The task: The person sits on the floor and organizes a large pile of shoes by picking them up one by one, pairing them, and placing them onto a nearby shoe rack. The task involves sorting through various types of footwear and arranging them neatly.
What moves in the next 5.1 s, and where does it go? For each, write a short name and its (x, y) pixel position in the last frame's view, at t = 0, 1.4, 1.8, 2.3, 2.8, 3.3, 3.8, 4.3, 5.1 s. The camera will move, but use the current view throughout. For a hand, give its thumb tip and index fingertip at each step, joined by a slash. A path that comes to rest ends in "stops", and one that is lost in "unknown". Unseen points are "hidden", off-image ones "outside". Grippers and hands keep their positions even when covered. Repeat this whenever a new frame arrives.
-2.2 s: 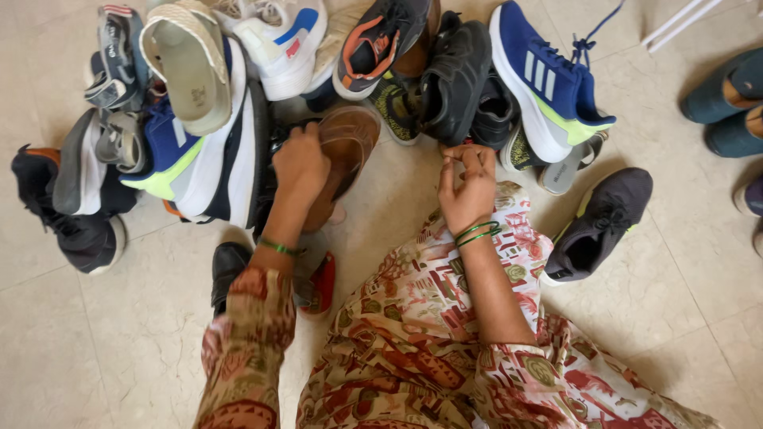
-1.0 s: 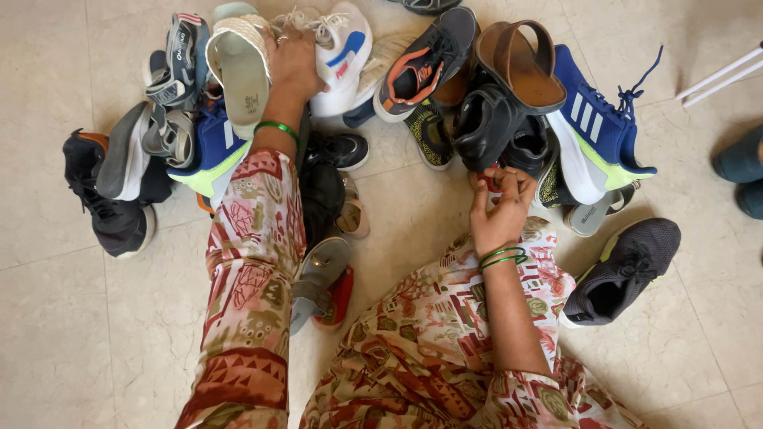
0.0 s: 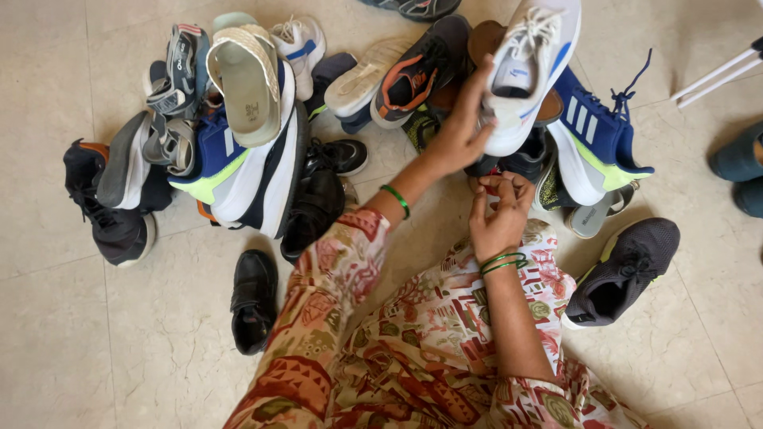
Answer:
white Puma sneaker with blue stripe: (531, 69) (495, 34) (495, 34) (495, 34) (500, 64) (532, 80) (683, 96) (610, 127) (518, 155)
navy sneaker with orange logo: (367, 81) (433, 51) (404, 105) stops
grey Nike sneaker with orange lining: (420, 74) (420, 74) (393, 43) (396, 41) (476, 10) (522, 19) (550, 76) (483, 118) (483, 118)
black school shoe: (312, 214) (312, 214) (312, 214) (312, 214) (312, 214) (312, 214) (312, 214) (312, 214) (332, 204)
left hand: (492, 123)/(488, 68) (368, 85)/(400, 99) (380, 102)/(371, 92) (393, 85)/(382, 70) (423, 102)/(416, 91) (444, 100)/(432, 94) (514, 160)/(519, 124) (457, 173)/(461, 137) (341, 222)/(334, 219)
right hand: (482, 190)/(485, 181) (473, 187)/(477, 179) (478, 183)/(481, 175) (476, 180)/(481, 171) (447, 145)/(441, 96) (468, 160)/(471, 146) (559, 176)/(578, 152) (538, 172)/(543, 155) (480, 182)/(474, 172)

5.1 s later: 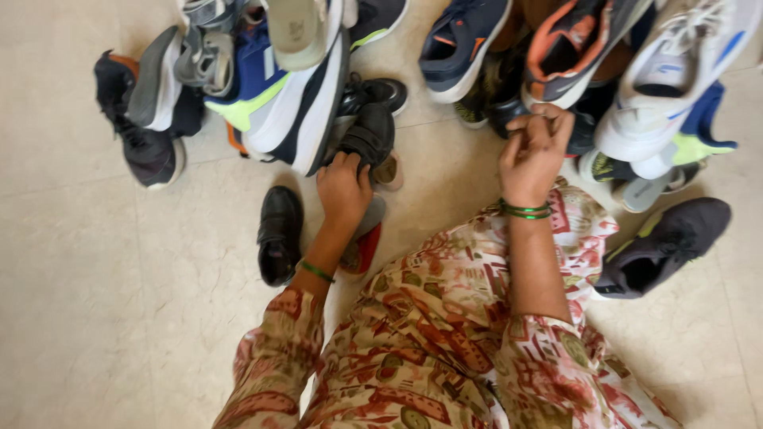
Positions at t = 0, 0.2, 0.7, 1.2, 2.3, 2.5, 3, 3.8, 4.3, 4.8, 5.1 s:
black school shoe: (365, 141) (428, 139) (472, 170) (445, 205) stops
grey flip-flop: (370, 217) (370, 217) (370, 217) (342, 216) (444, 157) (413, 207) stops
beige slide with woven strap: (297, 29) (297, 29) (297, 29) (297, 29) (297, 29) (297, 29) (279, 2) (452, 111) stops
grey ankle-strap sandal: (206, 60) (206, 60) (206, 60) (206, 60) (206, 60) (206, 60) (206, 60) (206, 60) (166, 60) (425, 74) (452, 105)
left hand: (367, 165)/(360, 161) (409, 178)/(412, 168) (449, 181)/(456, 160) (339, 218)/(347, 197) (432, 155)/(453, 137) (405, 139)/(407, 113) (290, 72)/(296, 23) (320, 114)/(305, 75) (204, 74)/(196, 55) (412, 145)/(434, 128) (420, 179)/(440, 166)
right hand: (526, 131)/(520, 120) (522, 131)/(515, 126) (519, 129)/(511, 123) (503, 129)/(494, 125) (477, 133)/(484, 140) stops

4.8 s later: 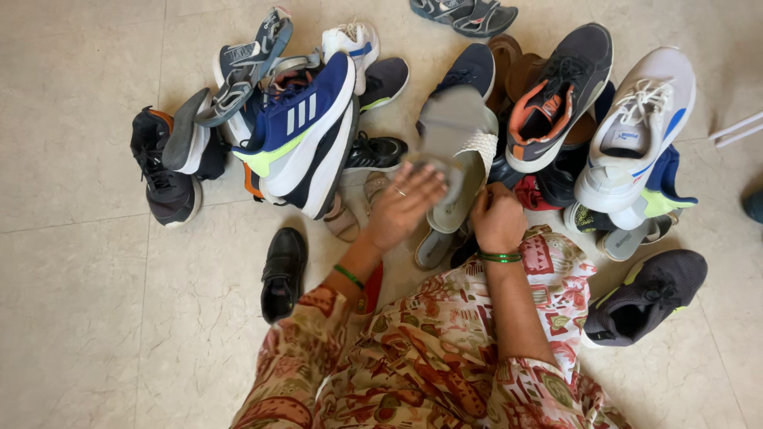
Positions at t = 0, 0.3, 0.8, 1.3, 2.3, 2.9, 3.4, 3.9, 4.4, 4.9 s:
grey ankle-strap sandal: (448, 137) (468, 163) (428, 195) stops
blue Adidas sneaker with lime heel: (298, 117) (298, 117) (298, 117) (366, 125) (475, 119) (462, 129) (481, 128) stops
black sneaker with white sole: (328, 164) (328, 164) (328, 164) (328, 164) (328, 164) (364, 160) (364, 183) stops
dark grey sneaker with lime stripe: (383, 83) (383, 83) (383, 83) (383, 83) (383, 83) (383, 83) (383, 83) (360, 86) (369, 89) (548, 158)
left hand: (430, 195)/(450, 182) (433, 226)/(453, 215) (311, 148)/(280, 118) (352, 201)/(351, 185) (520, 206)/(528, 179) (363, 194)/(359, 169) (327, 162)/(337, 142) (336, 126)/(337, 116) (364, 121)/(372, 103) (522, 198)/(552, 190)
right hand: (483, 188)/(487, 192) (485, 188)/(489, 192) (481, 188)/(485, 191) (483, 187)/(486, 192) (527, 180)/(525, 178) (472, 184)/(492, 165) (464, 194)/(467, 184) (458, 201)/(458, 194) (457, 199)/(456, 188) (502, 197)/(523, 193)

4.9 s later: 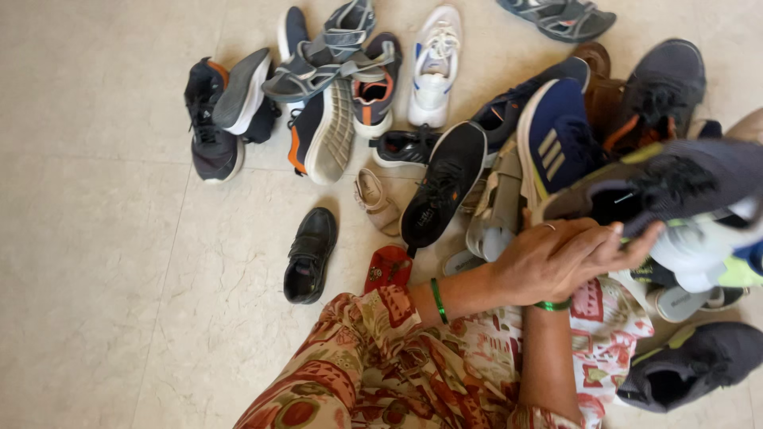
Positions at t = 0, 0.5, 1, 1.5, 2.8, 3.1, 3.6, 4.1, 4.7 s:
dark grey sneaker with lime stripe: (650, 191) (647, 185) (642, 190) (646, 188) (658, 173) (652, 173) (597, 172) (533, 153) (519, 156)
grey Nike sneaker with orange lining: (374, 86) (366, 73) (421, 84) (415, 98) stops
black sneaker with orange heel: (321, 133) (321, 133) (321, 133) (318, 123) (370, 118) stops
navy sneaker with orange logo: (293, 50) (293, 50) (293, 50) (293, 50) (271, 63) (307, 35) (450, 71) stops
black sneaker with white sole: (247, 95) (247, 95) (247, 95) (247, 95) (247, 95) (247, 95) (247, 95) (262, 91) (434, 46)
left hand: (601, 227)/(647, 227) (378, 115)/(358, 82) (404, 140)/(412, 124) (304, 127)/(292, 137) (292, 104)/(290, 91) (323, 79)/(313, 59) (359, 102)/(338, 67) (260, 118)/(236, 114) (361, 94)/(368, 87)
right hand: (572, 218)/(604, 221) (516, 208)/(589, 201) (521, 209)/(592, 210) (526, 208)/(592, 210) (533, 215)/(602, 218) (535, 219)/(581, 221) (527, 227)/(582, 225) (494, 226)/(519, 220) (483, 229)/(506, 224)

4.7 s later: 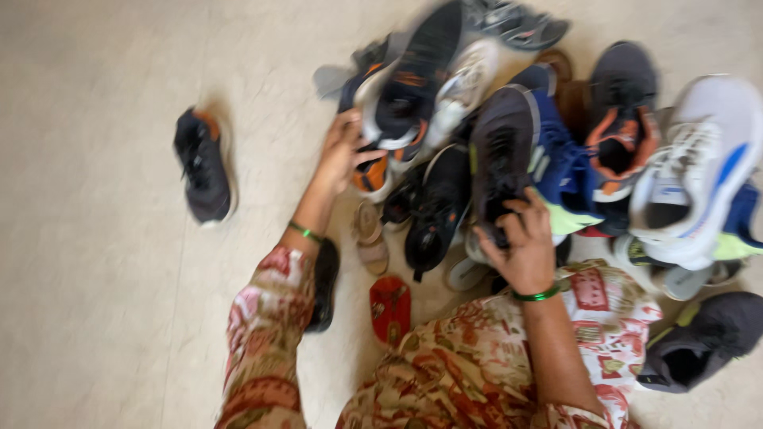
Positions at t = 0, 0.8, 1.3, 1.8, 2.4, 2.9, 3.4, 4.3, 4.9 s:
dark grey sneaker with lime stripe: (504, 161) (508, 163) (547, 155) (626, 179) (630, 177) (623, 203) (620, 200) (668, 199) outside
black sneaker with white sole: (415, 74) (465, 123) stops
black sneaker with orange heel: (204, 167) (221, 179) (383, 121) (532, 162) stops
black school shoe: (323, 284) (323, 284) (323, 284) (329, 289) (435, 166) (486, 148) stops
small red child's slipper: (390, 310) (390, 310) (390, 310) (390, 310) (390, 310) (390, 310) (400, 312) (420, 161) (417, 171)
left hand: (354, 124)/(360, 117) (262, 198)/(234, 184) (400, 169)/(381, 154) (359, 266)/(322, 220) (413, 144)/(379, 108) (446, 252)/(430, 212) (403, 286)/(406, 274) (422, 172)/(409, 126) (753, 319)/outside
right hand: (480, 232)/(501, 225) (482, 236)/(502, 220) (512, 241)/(525, 253) (563, 234)/(572, 260) (566, 231)/(577, 249) (575, 228)/(585, 251) (573, 227)/(584, 251) (595, 251)/(605, 275) outside

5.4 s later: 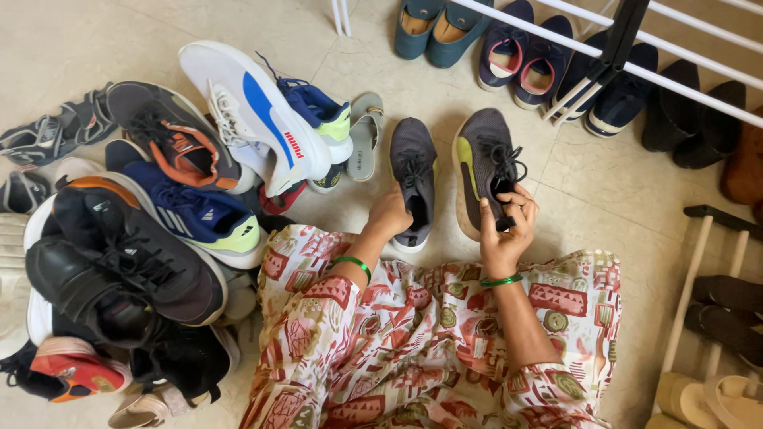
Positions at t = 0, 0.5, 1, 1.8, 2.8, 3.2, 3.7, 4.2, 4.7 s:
dark grey sneaker with lime stripe: (486, 169) (456, 159) (417, 181) (434, 178) (699, 193) outside outside outside outside
dark grey sneaker with lime stripe: (412, 179) (436, 179) (468, 178) (484, 178) (761, 206) outside outside outside outside
left hand: (407, 211)/(396, 184) (403, 174)/(410, 176) (418, 184)/(396, 181) (413, 170)/(412, 169) (473, 180)/(470, 154) (535, 244)/(531, 199) (542, 245)/(535, 199) stops
right hand: (486, 202)/(498, 212) (467, 209)/(480, 223) (427, 242)/(437, 231) (457, 255)/(451, 218) (637, 241)/(658, 219) outside outside outside (684, 157)/(741, 127)

